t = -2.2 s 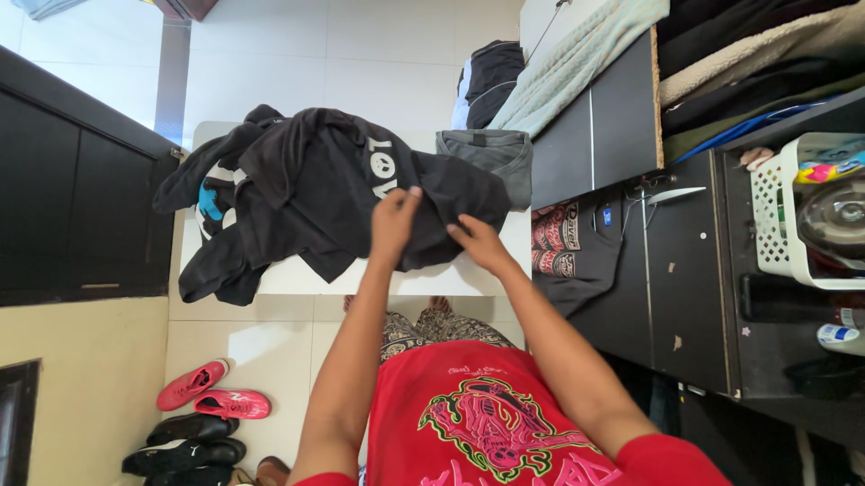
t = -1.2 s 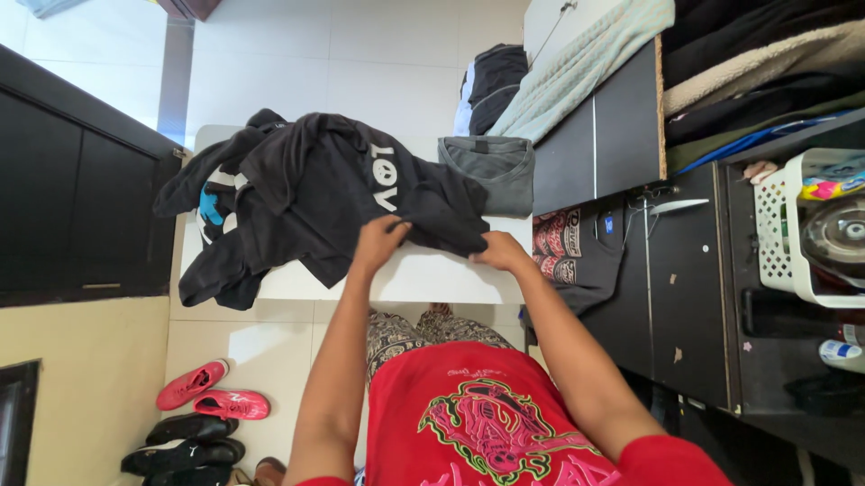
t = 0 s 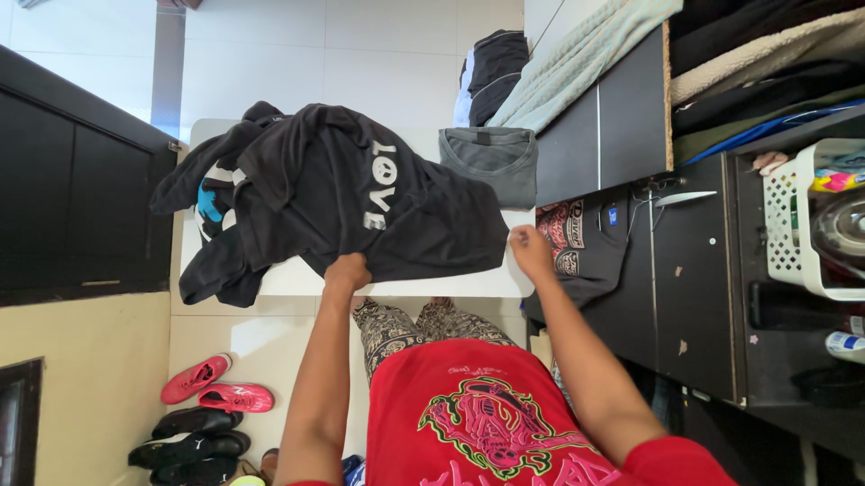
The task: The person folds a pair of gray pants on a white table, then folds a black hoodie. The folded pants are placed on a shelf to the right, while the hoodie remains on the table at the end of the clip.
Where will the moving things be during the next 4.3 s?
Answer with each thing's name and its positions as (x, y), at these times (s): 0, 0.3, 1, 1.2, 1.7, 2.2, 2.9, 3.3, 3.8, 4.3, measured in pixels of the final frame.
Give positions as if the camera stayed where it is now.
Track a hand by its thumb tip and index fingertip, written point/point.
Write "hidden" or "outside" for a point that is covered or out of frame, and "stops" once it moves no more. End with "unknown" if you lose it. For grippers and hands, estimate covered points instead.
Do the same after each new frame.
black hoodie with white LOVE print: (370, 193) (371, 193) (350, 191) (346, 198) (357, 191) (374, 192) stops
left hand: (365, 271)/(364, 269) (394, 251)/(380, 242) (410, 214)/(413, 210) (424, 222)/(426, 221) (436, 227)/(432, 227) (442, 275)/(432, 256) (405, 286)/(414, 252) (423, 283)/(403, 256) (424, 274)/(425, 263) (444, 225)/(439, 225)
right hand: (512, 238)/(512, 231) (480, 236)/(482, 222) (442, 203)/(426, 224) (422, 186)/(408, 196) (441, 147)/(432, 93) (501, 183)/(498, 164) (476, 262)/(473, 243) (507, 259)/(502, 249) (477, 279)/(477, 261) (505, 252)/(497, 242)

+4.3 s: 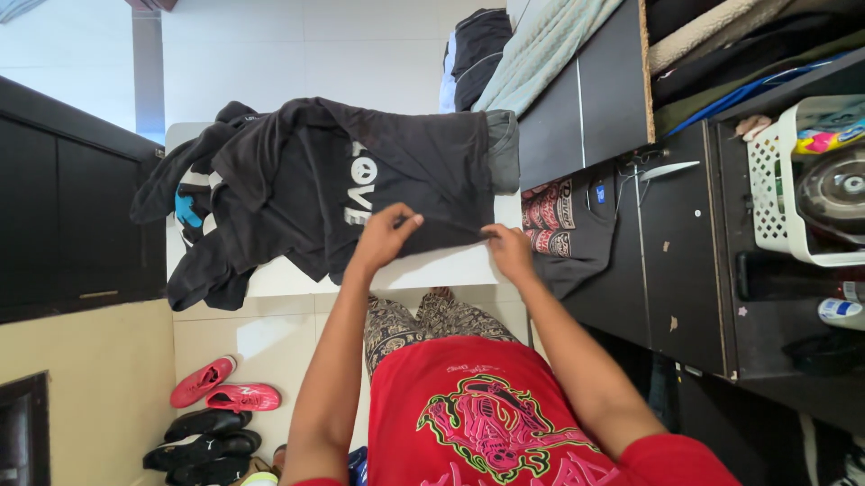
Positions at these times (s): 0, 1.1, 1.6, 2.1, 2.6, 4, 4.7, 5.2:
left hand: (422, 218)/(418, 217) (397, 214)/(398, 202) (383, 249)/(359, 231) (368, 248)/(365, 238) (365, 263)/(356, 250) (374, 243)/(365, 246) (382, 242)/(375, 236) (387, 241)/(379, 221)
right hand: (491, 240)/(482, 230) (477, 257)/(476, 246) (479, 243)/(485, 235) (490, 268)/(489, 260) (481, 199)/(498, 193) (478, 247)/(478, 235) (471, 254)/(480, 242) (485, 236)/(490, 226)

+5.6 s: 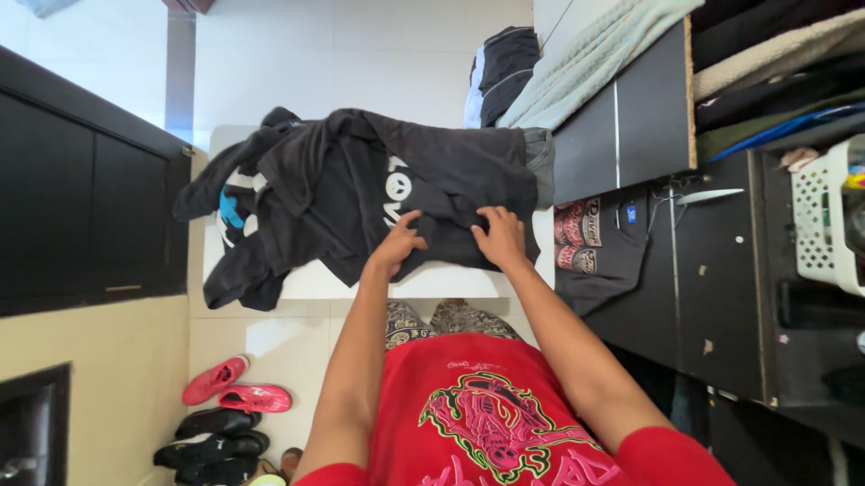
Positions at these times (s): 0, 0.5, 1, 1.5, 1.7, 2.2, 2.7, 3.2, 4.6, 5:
left hand: (427, 252)/(433, 221) (399, 241)/(428, 203) (421, 222)/(401, 185) (425, 218)/(430, 200) (437, 212)/(441, 197) (461, 188)/(437, 181) (435, 181)/(423, 175) (448, 213)/(441, 202) (399, 213)/(393, 205) (403, 234)/(384, 218)
right hand: (475, 227)/(479, 211) (438, 196)/(438, 183) (442, 215)/(451, 188) (445, 213)/(442, 169) (444, 222)/(436, 182) (463, 198)/(454, 176) (496, 174)/(497, 172) (443, 228)/(442, 191) (485, 178)/(485, 176) (493, 208)/(499, 206)

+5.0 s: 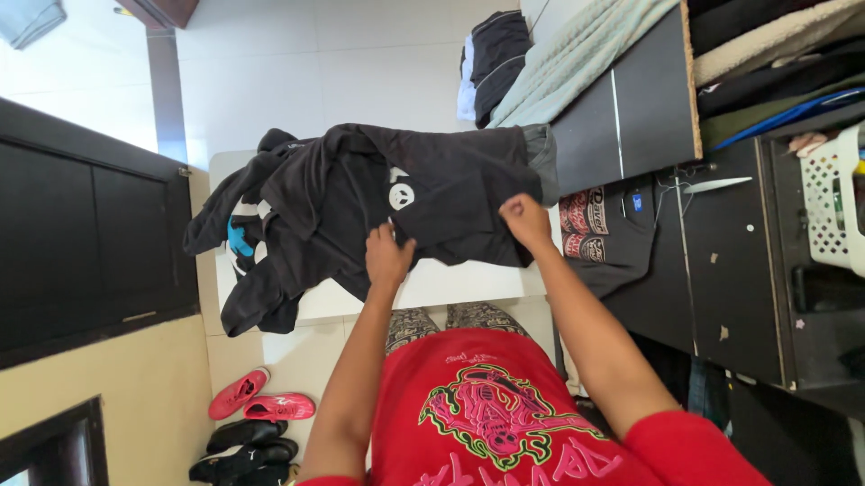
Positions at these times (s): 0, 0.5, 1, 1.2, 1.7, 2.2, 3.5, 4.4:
left hand: (413, 243)/(392, 229) (397, 248)/(397, 233) (389, 262)/(394, 248) (395, 270)/(399, 252) (426, 269)/(432, 265) (364, 255)/(362, 242) (254, 168)/(235, 167) (270, 246)/(250, 231)
right hand: (500, 209)/(506, 206) (520, 257)/(521, 248) (537, 253)/(540, 248) (537, 252)/(541, 247) (444, 271)/(430, 246) (444, 251)/(448, 246) (491, 245)/(510, 224) (490, 247)/(509, 224)

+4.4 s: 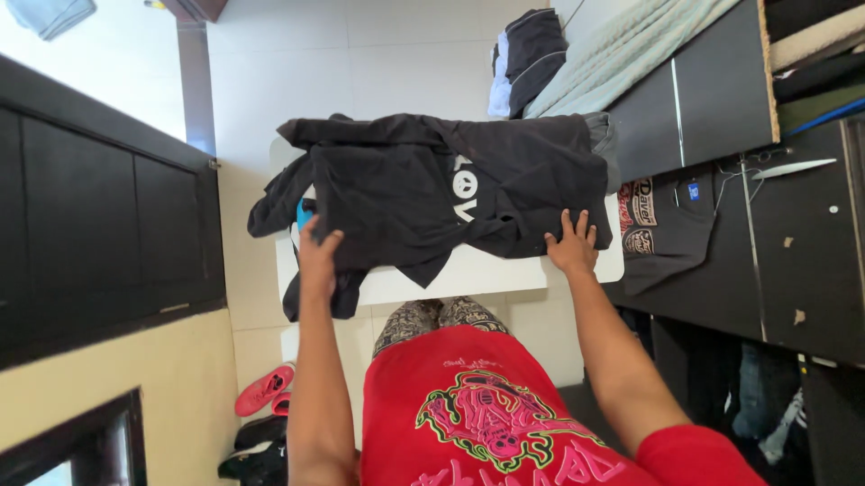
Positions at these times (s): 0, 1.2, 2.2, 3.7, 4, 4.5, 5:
black hoodie with white LOVE print: (453, 190) (444, 195) (430, 191) stops
left hand: (342, 230)/(318, 216) (281, 261)/(276, 225) (295, 187)/(303, 183) (327, 250)/(324, 247) (305, 221)/(302, 216) (300, 229)/(297, 226) (309, 197)/(297, 179)
right hand: (548, 235)/(566, 212) (442, 259)/(431, 236) (447, 247)/(456, 239) (369, 215)/(382, 214) (375, 221)/(385, 194) (386, 202)/(388, 183) (383, 214)/(388, 200)

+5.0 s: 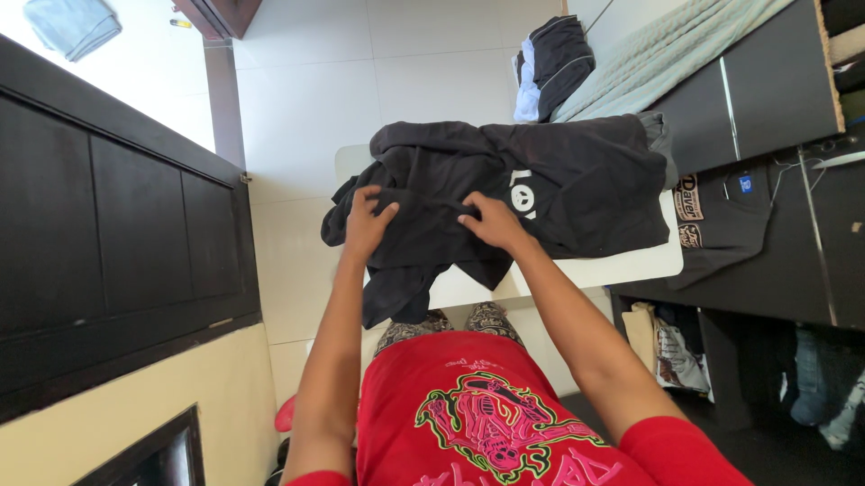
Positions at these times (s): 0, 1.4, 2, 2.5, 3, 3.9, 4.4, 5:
left hand: (395, 206)/(379, 189) (538, 247)/(537, 236) (561, 220)/(557, 209) (560, 194)/(550, 181) (523, 214)/(520, 205) (530, 202)/(519, 190) (533, 198)/(513, 191) (473, 207)/(479, 193)
right hand: (463, 219)/(465, 205) (595, 216)/(598, 203) (592, 193)/(593, 188) (628, 165)/(630, 166) (644, 213)/(652, 207) (653, 237)/(661, 235) (656, 236)/(663, 236) (643, 223)/(655, 203)

